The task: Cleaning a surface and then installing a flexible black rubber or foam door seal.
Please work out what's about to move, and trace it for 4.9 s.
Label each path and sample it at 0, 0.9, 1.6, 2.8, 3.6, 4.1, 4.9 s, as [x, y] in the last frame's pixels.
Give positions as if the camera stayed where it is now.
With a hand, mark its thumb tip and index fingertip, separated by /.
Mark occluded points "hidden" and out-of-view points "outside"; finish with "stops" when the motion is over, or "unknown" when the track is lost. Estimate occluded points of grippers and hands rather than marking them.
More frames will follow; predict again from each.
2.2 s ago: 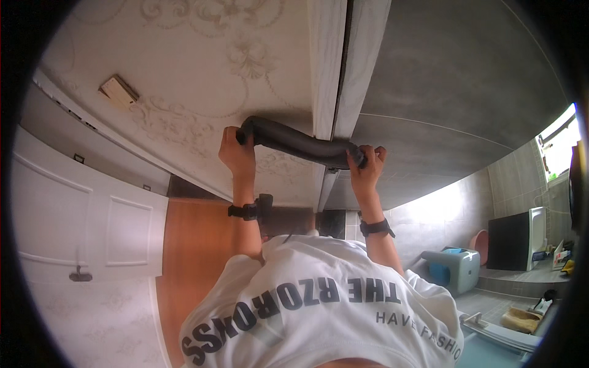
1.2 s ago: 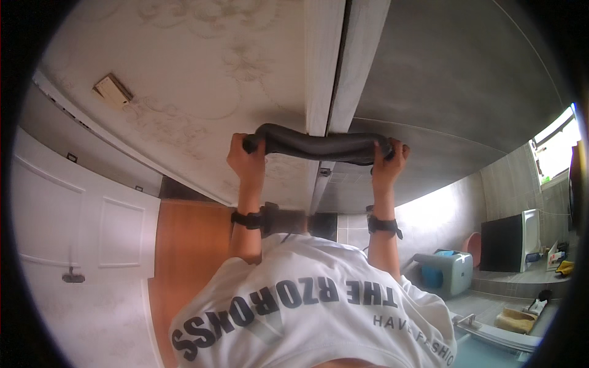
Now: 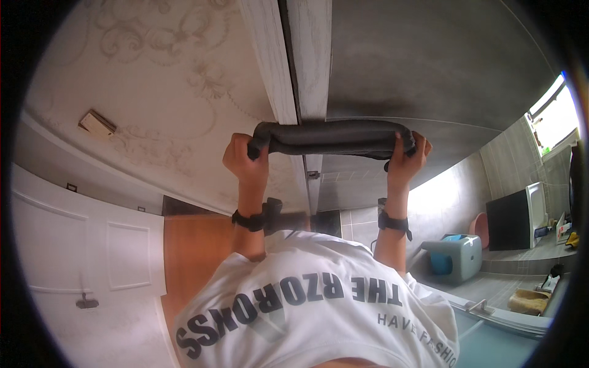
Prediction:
dark gray cloth: [331, 138] [333, 135] [308, 131] [325, 113] [328, 94] [266, 85] [259, 54]
left hand: [264, 138]/[253, 142] [254, 126]/[251, 126] [227, 126]/[220, 127] [230, 109]/[227, 109] [235, 98]/[226, 103] [162, 109]/[155, 120] [139, 87]/[132, 102]
right hand: [397, 133]/[407, 133] [406, 132]/[417, 130] [382, 118]/[392, 116] [408, 111]/[420, 110] [419, 89]/[434, 88] [357, 63]/[375, 57] [354, 34]/[376, 26]

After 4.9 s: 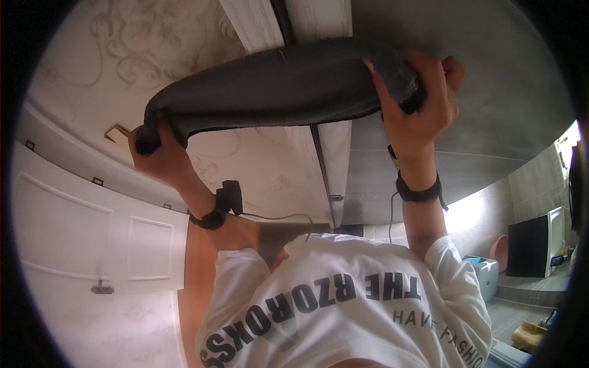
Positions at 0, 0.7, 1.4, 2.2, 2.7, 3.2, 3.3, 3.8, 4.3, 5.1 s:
dark gray cloth: [274, 89] [295, 76] [339, 154] [351, 175] [332, 186] [350, 185] [357, 182] [350, 191] [336, 163] [315, 166]
left hand: [160, 113]/[154, 125] [179, 103]/[168, 113] [266, 162]/[255, 164] [282, 178]/[277, 172] [273, 213]/[278, 195] [287, 207]/[301, 182] [295, 200]/[305, 185] [283, 207]/[288, 191] [253, 159]/[250, 147] [242, 154]/[235, 143]
right hand: [373, 67]/[396, 60] [414, 53]/[445, 46] [415, 137]/[430, 132] [420, 164]/[427, 159] [401, 160]/[399, 147] [419, 167]/[424, 158] [426, 168]/[433, 160] [425, 173]/[433, 163] [417, 158]/[420, 143] [383, 145]/[391, 146]

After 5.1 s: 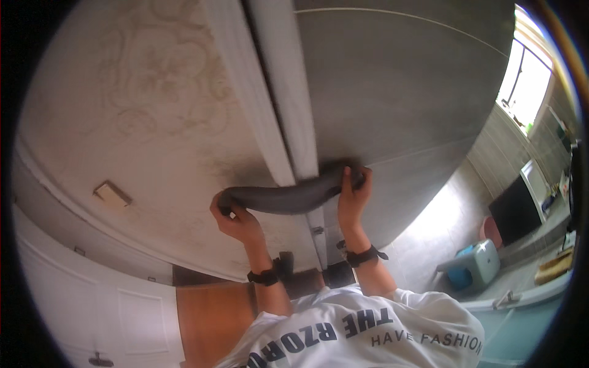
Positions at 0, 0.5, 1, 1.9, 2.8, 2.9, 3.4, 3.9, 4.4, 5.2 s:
dark gray cloth: [294, 199] [300, 197] [298, 198] [320, 193] [305, 187] [304, 185] [313, 171] [291, 193] [311, 209] [318, 213]
left hand: [229, 201]/[221, 192] [238, 193]/[231, 185] [232, 198]/[229, 190] [262, 191]/[254, 175] [235, 186]/[225, 176] [230, 185]/[222, 173] [256, 188]/[244, 175] [232, 200]/[230, 196] [267, 216]/[266, 214] [278, 218]/[275, 214]
right hand: [348, 167]/[355, 167] [355, 168]/[360, 170] [351, 164]/[357, 166] [374, 167]/[375, 166] [368, 159]/[371, 154] [369, 156]/[373, 150] [389, 134]/[391, 132] [352, 163]/[361, 154] [358, 179]/[362, 171] [367, 181]/[370, 175]

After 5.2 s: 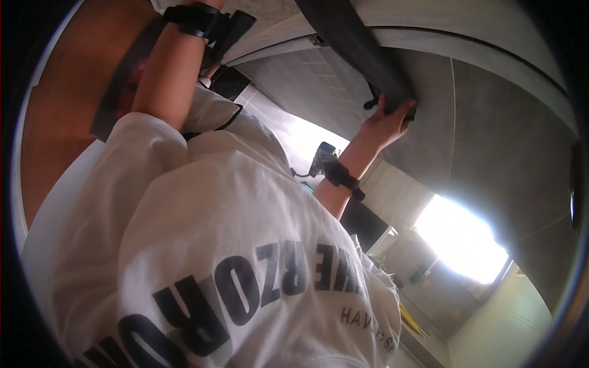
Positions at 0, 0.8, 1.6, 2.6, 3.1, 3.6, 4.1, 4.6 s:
dark gray cloth: [348, 39] [344, 39] [340, 54] [413, 61] [440, 59] [447, 59] [446, 78] [501, 80]
right hand: [415, 102]/[412, 98] [400, 103]/[395, 96] [391, 114]/[384, 108] [443, 150]/[436, 145] [458, 146]/[449, 142] [449, 137]/[442, 139] [433, 138]/[433, 142] [453, 141]/[445, 137]

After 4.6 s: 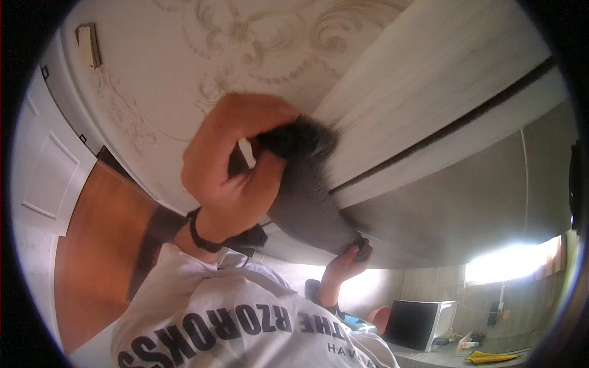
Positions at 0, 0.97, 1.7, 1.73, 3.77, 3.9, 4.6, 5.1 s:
dark gray cloth: [307, 204] [311, 181] [296, 221] [291, 223] [425, 253] [423, 249] [426, 241] [422, 250]
left hand: [261, 138]/[272, 113] [290, 92]/[301, 49] [291, 155]/[292, 132] [287, 163]/[288, 142] [432, 256]/[432, 249] [429, 253]/[428, 251] [417, 263]/[418, 264] [405, 251]/[404, 252]
right hand: [356, 242]/[362, 238] [331, 275]/[332, 263] [304, 280]/[310, 279] [303, 279]/[309, 278] [419, 234]/[419, 230] [417, 226]/[417, 222] [429, 221]/[430, 217] [428, 226]/[432, 217]

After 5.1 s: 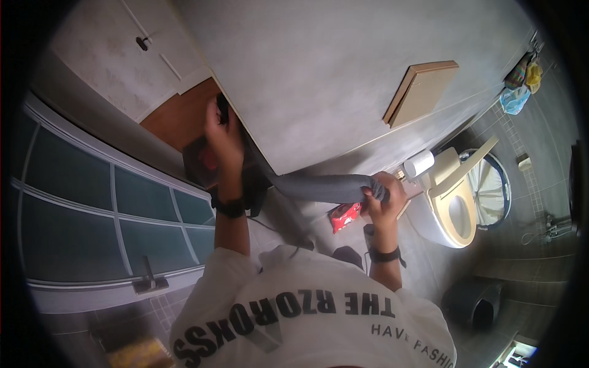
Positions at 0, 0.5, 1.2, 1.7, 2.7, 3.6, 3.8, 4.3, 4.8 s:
dark gray cloth: [294, 186] [337, 190] [321, 186] [317, 190] [302, 187] [298, 175] [294, 175] [363, 154] [333, 166]
left hand: [232, 112]/[225, 106] [245, 158]/[232, 149] [234, 140]/[231, 133] [246, 140]/[239, 131] [237, 143]/[226, 130] [236, 145]/[225, 132] [238, 143]/[229, 132] [290, 182]/[272, 183] [239, 182]/[222, 189]
right hand: [358, 188]/[375, 179] [420, 185]/[430, 179] [392, 184]/[402, 174] [392, 189]/[396, 180] [360, 183]/[373, 175] [362, 155]/[368, 146] [352, 156]/[353, 150] [416, 127]/[429, 127] [386, 147]/[396, 144]

